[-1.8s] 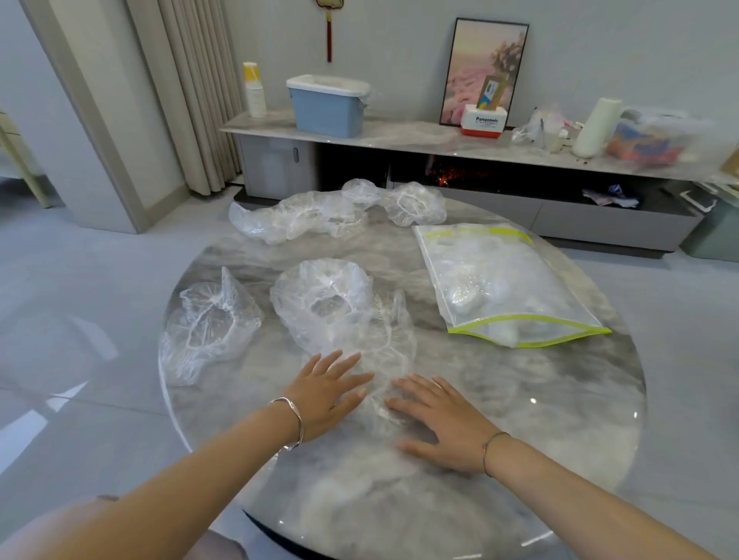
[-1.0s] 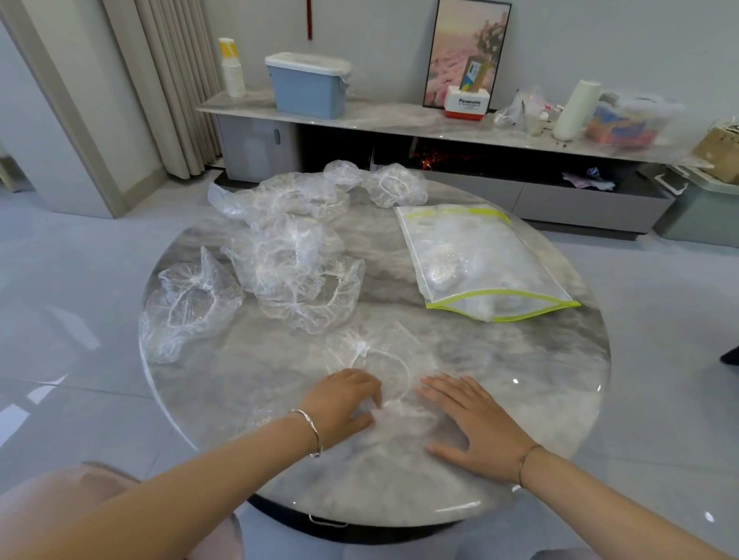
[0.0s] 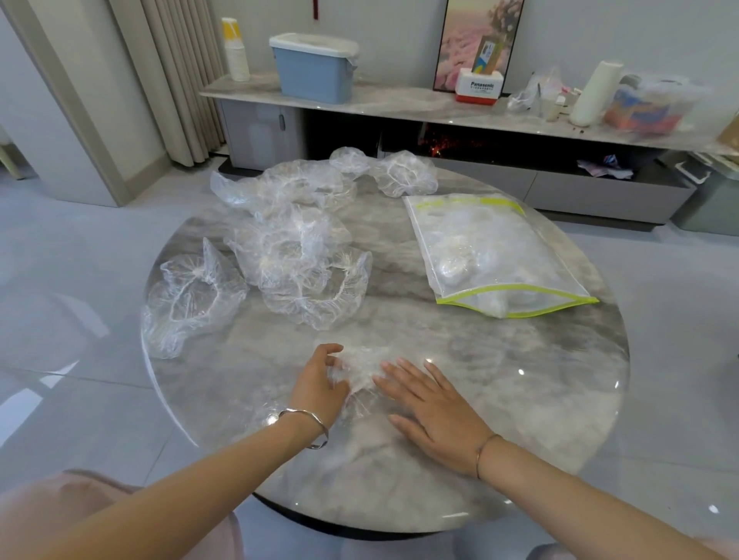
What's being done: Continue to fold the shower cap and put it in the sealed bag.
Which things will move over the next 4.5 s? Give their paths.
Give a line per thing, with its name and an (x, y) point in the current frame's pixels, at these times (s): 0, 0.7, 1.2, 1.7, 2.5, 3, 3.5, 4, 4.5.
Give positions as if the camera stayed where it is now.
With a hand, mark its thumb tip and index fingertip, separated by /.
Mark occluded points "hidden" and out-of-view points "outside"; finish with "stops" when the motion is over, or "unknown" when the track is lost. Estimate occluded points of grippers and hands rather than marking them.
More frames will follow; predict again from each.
clear plastic shower cap: (367, 379) (390, 396) (392, 391) (400, 382) (394, 390) (400, 381) (403, 384) (419, 353) (459, 341)
left hand: (344, 379)/(344, 344) (363, 397)/(380, 377) (342, 408)/(378, 379) (375, 387)/(365, 411) (379, 423)/(393, 378) (395, 423)/(395, 389) (400, 399)/(387, 338) (420, 361)/(418, 348) (444, 325)/(453, 334)
right hand: (388, 409)/(374, 374) (402, 426)/(385, 413) (398, 444)/(388, 419) (425, 373)/(430, 366) (399, 417)/(398, 373) (420, 401)/(420, 404) (412, 397)/(419, 378) (431, 360)/(439, 343) (463, 339)/(464, 329)

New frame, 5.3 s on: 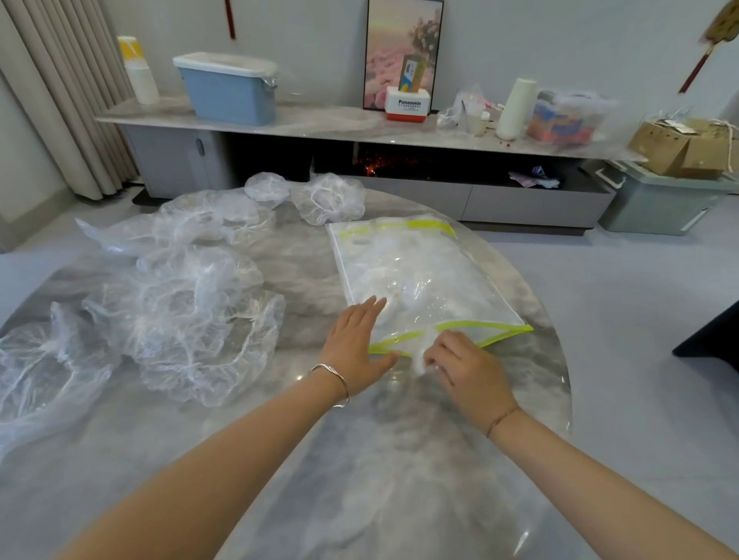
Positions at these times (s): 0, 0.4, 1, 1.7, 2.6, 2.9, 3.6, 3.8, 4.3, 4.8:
clear plastic shower cap: (219, 352) (219, 352) (219, 352) (237, 360) (294, 446) (294, 451) (292, 480) (301, 476) (305, 475) (297, 507)
left hand: (402, 351)/(384, 298) (400, 336)/(394, 293) (392, 325)/(405, 298) (315, 443)/(289, 379) (226, 532)/(265, 438) (240, 479)/(248, 465) (274, 487)/(293, 417) (278, 486)/(289, 431) (284, 484)/(291, 441) (266, 483)/(281, 471)
right hand: (443, 361)/(431, 362) (427, 346)/(408, 338) (398, 320)/(391, 306) (367, 402)/(356, 364) (372, 483)/(346, 471) (355, 461)/(351, 465) (308, 483)/(308, 414) (319, 505)/(311, 432) (313, 511)/(311, 433) (330, 530)/(307, 526)

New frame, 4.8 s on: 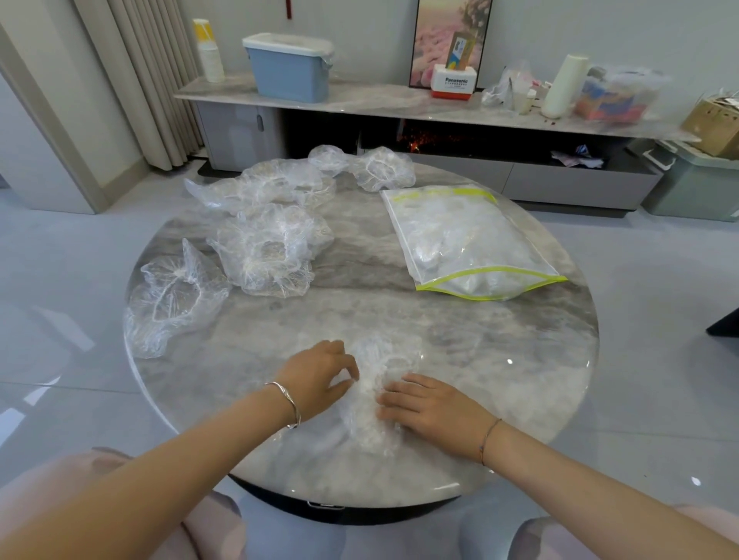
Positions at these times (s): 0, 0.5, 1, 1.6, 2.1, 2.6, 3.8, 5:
clear plastic shower cap: (375, 393) (386, 363) (375, 359) (383, 367) (393, 368) (398, 369) (418, 316) hidden
left hand: (352, 374)/(361, 370) (363, 377)/(346, 385) (366, 357)/(358, 327) (371, 366)/(367, 368) (381, 362)/(390, 346) (394, 419)/(394, 362) (417, 311)/(419, 296) (444, 268)/(454, 253)
right hand: (399, 411)/(380, 410) (411, 358)/(412, 361) (390, 383)/(376, 344) (398, 370)/(389, 356) (411, 365)/(406, 357) (396, 352)/(410, 364) (428, 316)/(410, 320) (444, 277)/(431, 265)

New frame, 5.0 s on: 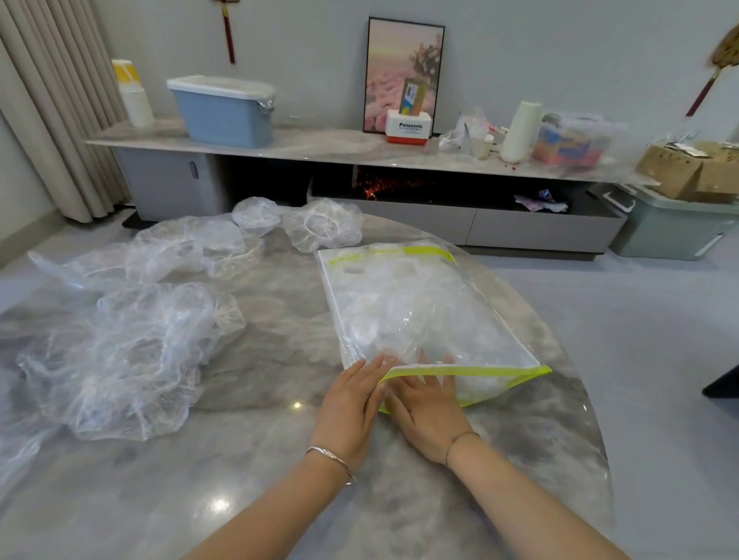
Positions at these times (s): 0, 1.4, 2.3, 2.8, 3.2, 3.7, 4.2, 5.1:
clear plastic shower cap: (136, 356) (136, 356) (229, 479) (193, 431) (235, 474) outside outside outside
clear plastic shower cap: hidden hidden (207, 459) (137, 418) (182, 451) stops
clear plastic shower cap: hidden hidden (262, 404) (217, 368) (223, 365) stops
zip bag with green seal: (420, 321) (404, 321) stops
left hand: (386, 378)/(399, 355) (304, 383)/(266, 333) outside/(242, 498) (144, 458)/(158, 430) outside outside outside outside
right hand: (386, 393)/(374, 361) (472, 455)/(443, 399) outside/(272, 523) (251, 520)/(248, 467) outside/(259, 513) outside outside outside

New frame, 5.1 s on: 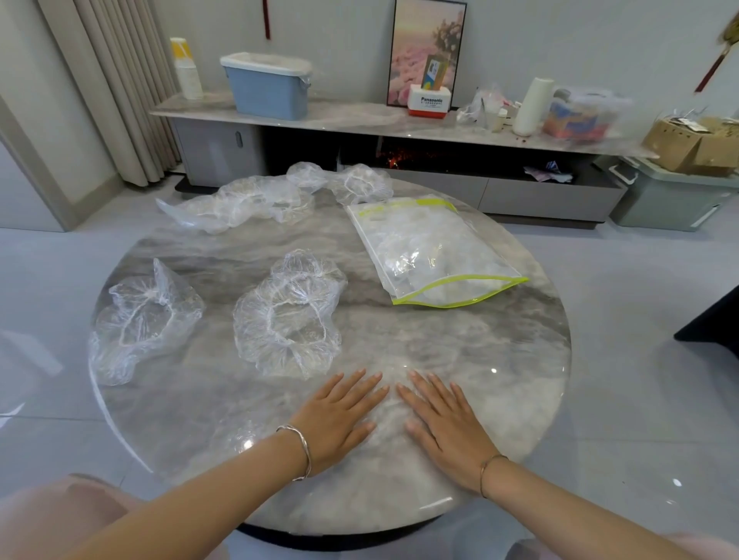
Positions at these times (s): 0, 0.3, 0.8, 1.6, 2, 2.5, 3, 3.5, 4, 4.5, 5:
clear plastic shower cap: (390, 413) (392, 411) (378, 405) (389, 387) (378, 378) (383, 377) (384, 396) (392, 396) (385, 368) (380, 425) (365, 399)
left hand: (369, 412)/(378, 379) (370, 423)/(371, 400) (356, 395)/(359, 383) (364, 402)/(357, 406) (360, 387)/(354, 380) (365, 410)/(380, 371) (371, 399)/(371, 378) (370, 412)/(391, 406) (384, 377)/(385, 365) (372, 421)/(379, 405) (357, 398)/(344, 377)
right hand: (413, 421)/(400, 377) (411, 419)/(396, 376) (400, 455)/(371, 428) (417, 377)/(416, 378) (394, 410)/(373, 373) (408, 404)/(383, 379) (395, 395)/(405, 385) (401, 397)/(404, 377) (398, 382)/(397, 364) (392, 428)/(387, 414) (374, 403)/(383, 383)

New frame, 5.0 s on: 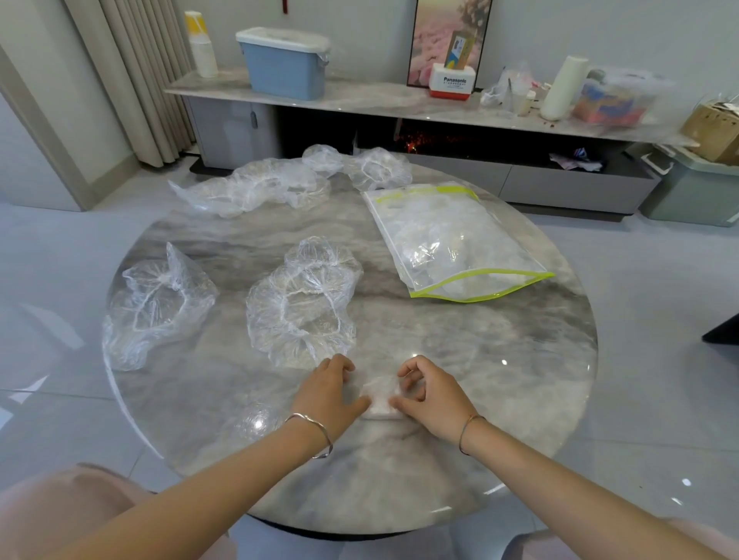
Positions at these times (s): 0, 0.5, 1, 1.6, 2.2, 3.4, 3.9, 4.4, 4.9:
clear plastic shower cap: (381, 398) (395, 381) (453, 331) hidden hidden hidden hidden hidden hidden
clear plastic shower cap: (300, 314) (300, 314) (300, 314) (300, 314) (291, 307) (383, 387) (383, 390) (383, 388) (367, 401)
left hand: (371, 393)/(358, 371) (391, 361)/(389, 366) (429, 317)/(430, 306) (437, 280)/(448, 251) (387, 294)/(364, 237) (354, 477)/(359, 385) (329, 387)/(329, 361) (357, 426)/(366, 392) (364, 404)/(369, 396)
right hand: (388, 399)/(398, 379) (400, 391)/(403, 361) (463, 331)/(473, 334) (481, 295)/(477, 274) (482, 309)/(481, 276) (427, 401)/(423, 417) (440, 381)/(441, 366) (406, 422)/(400, 391) (397, 429)/(375, 416)

